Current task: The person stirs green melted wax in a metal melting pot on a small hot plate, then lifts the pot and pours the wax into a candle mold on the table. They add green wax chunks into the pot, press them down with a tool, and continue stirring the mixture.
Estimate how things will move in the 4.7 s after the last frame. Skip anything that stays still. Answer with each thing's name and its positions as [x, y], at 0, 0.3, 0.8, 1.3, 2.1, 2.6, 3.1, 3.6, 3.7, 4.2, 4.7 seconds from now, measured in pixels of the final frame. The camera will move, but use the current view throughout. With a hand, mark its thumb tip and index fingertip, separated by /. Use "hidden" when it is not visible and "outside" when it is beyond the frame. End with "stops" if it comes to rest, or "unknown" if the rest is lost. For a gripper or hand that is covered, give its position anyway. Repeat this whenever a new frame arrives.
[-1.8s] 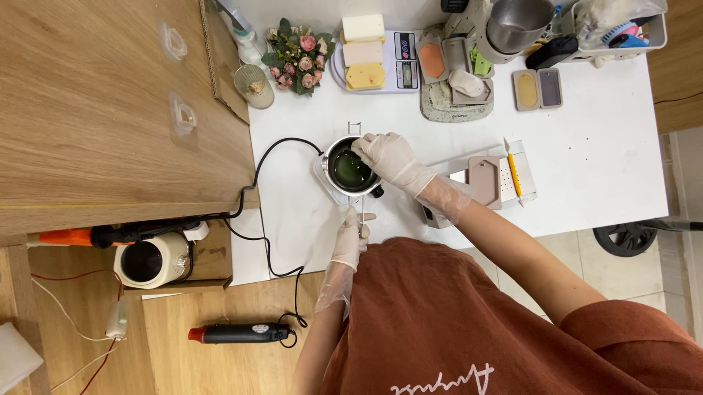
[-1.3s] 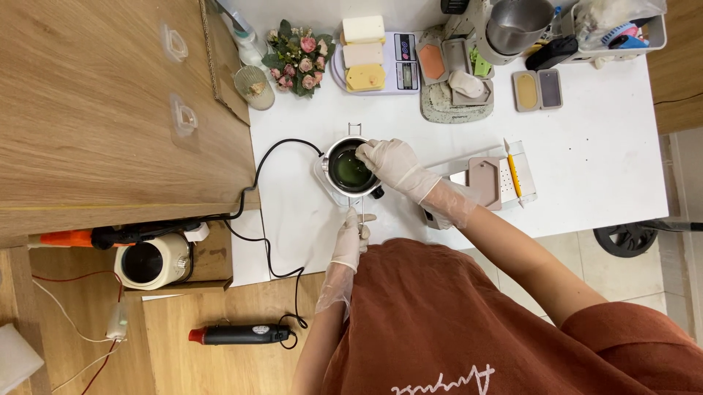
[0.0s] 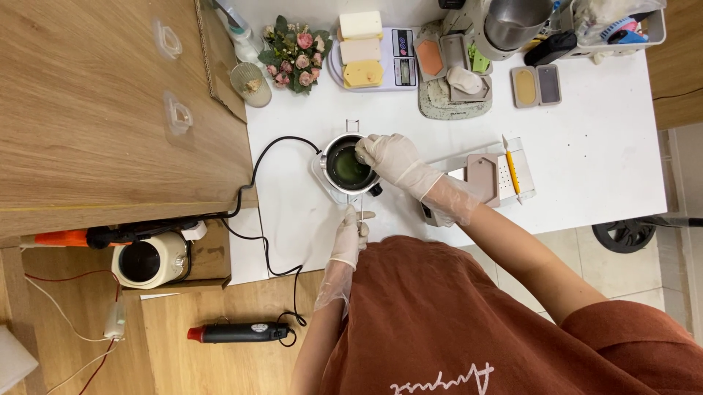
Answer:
right hand: [359, 154]/[366, 152] [360, 154]/[366, 152] [358, 154]/[363, 152] [352, 149]/[358, 147] [348, 142]/[353, 140] [355, 148]/[360, 146] [356, 154]/[362, 152] [355, 150]/[361, 149] [355, 149]/[361, 148] [354, 147]/[360, 145] [351, 142]/[356, 141]

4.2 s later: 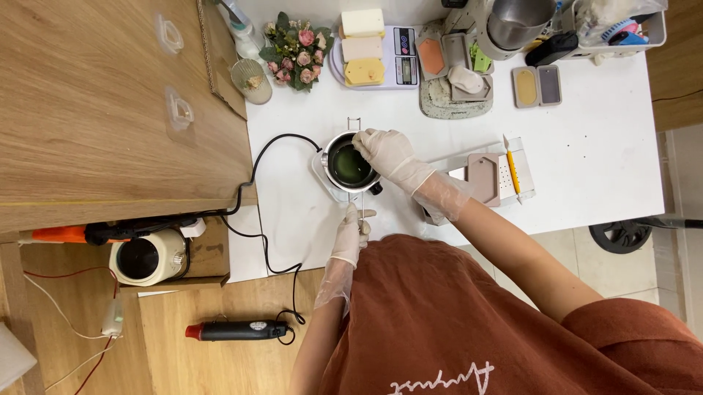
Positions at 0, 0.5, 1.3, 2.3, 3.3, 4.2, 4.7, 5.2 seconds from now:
steel melting pot with wire handle: [351, 162] [350, 163] [351, 163] [355, 163] [363, 153] stops
metal spoon: [355, 145] [353, 142] [361, 149] [368, 149] [366, 142] [363, 138] [371, 135] [363, 130]
left hand: [350, 204]/[374, 215] [350, 204]/[374, 215] [350, 206]/[373, 216] [346, 203]/[364, 214] [449, 213]/[359, 134] [372, 199]/[323, 184] [360, 268]/[340, 270] [330, 197]/[313, 194]
right hand: [355, 145]/[362, 143] [353, 141]/[357, 140] [361, 145]/[363, 146] [374, 149]/[371, 146] [368, 145]/[368, 143] [362, 137]/[369, 139] [369, 138]/[374, 139] [371, 136]/[365, 132]

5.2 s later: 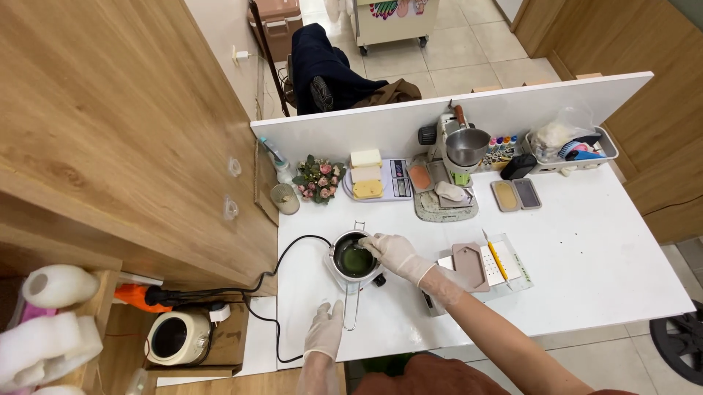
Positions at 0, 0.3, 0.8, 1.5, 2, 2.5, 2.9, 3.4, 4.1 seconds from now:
metal spoon: [360, 244] [364, 253] [364, 258] [366, 250] [364, 252] stops
left hand: [337, 304]/[324, 304] [345, 289]/[367, 301] [349, 293]/[374, 314] [348, 297]/[367, 321] [347, 297]/[367, 321] stops
right hand: [366, 247]/[363, 245] [370, 254]/[365, 251] [370, 256]/[366, 259] [372, 253]/[370, 250] [371, 254]/[367, 252] [370, 254]/[368, 251] [369, 255]/[366, 259] [371, 250]/[369, 253] [368, 251]/[364, 253]

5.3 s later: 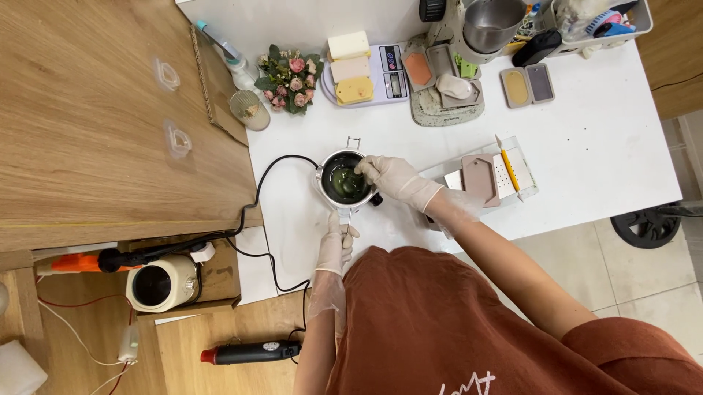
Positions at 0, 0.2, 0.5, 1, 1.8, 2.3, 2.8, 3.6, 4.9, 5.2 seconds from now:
steel melting pot with wire handle: [347, 179] [348, 178] [349, 178] [347, 178] [345, 178] [345, 178] [345, 179] [347, 179] [373, 170] [399, 169]
metal spoon: [356, 172] [360, 165] [359, 164] [355, 174] [356, 170] [349, 173] [356, 172] [350, 173] [407, 153] [446, 153]
left hand: [332, 212]/[353, 236] [333, 211]/[355, 235] [332, 211]/[355, 235] [333, 211]/[354, 235] [332, 212]/[353, 234] [331, 212]/[354, 235] [331, 213]/[353, 235] [331, 214]/[353, 237] [359, 209]/[370, 240] [384, 214]/[386, 247]
right hand: [362, 166]/[358, 174] [364, 163]/[361, 164] [363, 162]/[360, 164] [361, 170]/[357, 173] [360, 165]/[359, 169] [359, 168]/[353, 168] [362, 168]/[358, 173] [357, 169]/[352, 169] [432, 165]/[417, 154] [472, 172]/[459, 158]

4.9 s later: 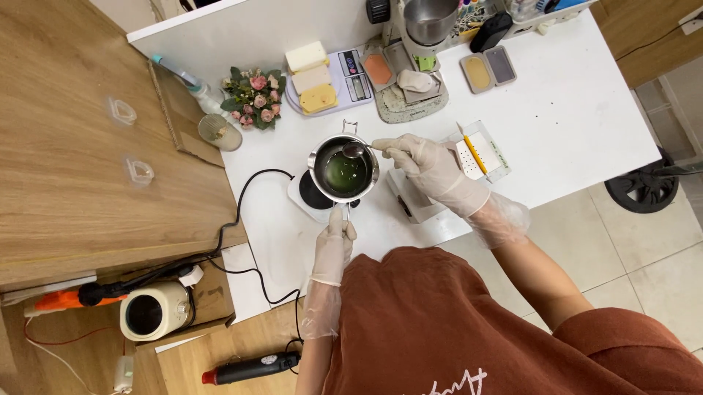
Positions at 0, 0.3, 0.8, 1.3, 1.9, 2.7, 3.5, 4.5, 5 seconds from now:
steel melting pot with wire handle: [344, 169] [366, 164] [407, 163] [419, 154] [420, 152] [428, 153] [428, 152] [429, 151] [434, 151]
metal spoon: [367, 147] [401, 141] [443, 144] [452, 147] [450, 144] [459, 146] [459, 145] [468, 143] [468, 145]
left hand: [335, 208]/[351, 237] [358, 209]/[365, 240] [400, 213]/[396, 241] [414, 200]/[411, 226] [415, 198]/[411, 220] [420, 201]/[410, 212] [417, 202]/[405, 212] stops
right hand: [392, 155]/[377, 147] [428, 156]/[414, 144] [468, 156]/[456, 146] [473, 150]/[457, 142] [469, 149]/[453, 142] [477, 153]/[462, 145] [478, 151]/[464, 143] [485, 151]/[470, 142] [479, 155]/[469, 144]

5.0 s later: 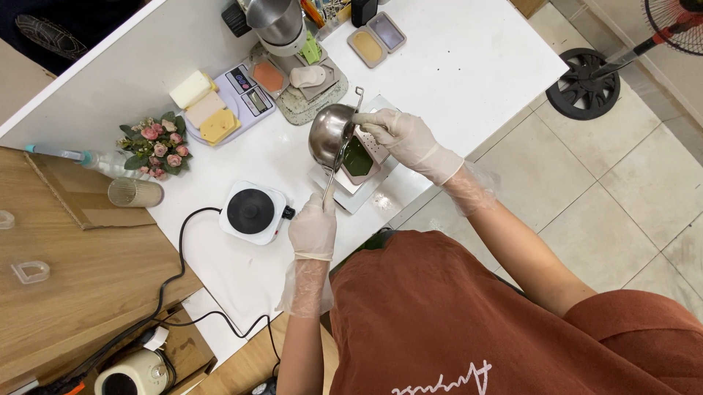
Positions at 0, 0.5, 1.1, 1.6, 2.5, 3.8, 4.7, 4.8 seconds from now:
steel melting pot with wire handle: [333, 136] [337, 133] [339, 134] [348, 133] [348, 138] [347, 144] stops
metal spoon: [353, 122] [363, 113] [367, 111] [364, 98] [357, 104] [361, 116] [365, 119] [368, 122]
left hand: [332, 191]/[323, 203] [329, 192]/[319, 206] [337, 191]/[329, 203] [367, 187]/[363, 205] [381, 187]/[380, 204] [378, 194]/[377, 206] stops
right hand: [366, 129]/[355, 120] [376, 122]/[364, 113] [375, 119]/[374, 110] [380, 97]/[370, 93] [370, 94]/[355, 96] [376, 100]/[361, 107] [380, 107]/[372, 107] [384, 106]/[376, 108]

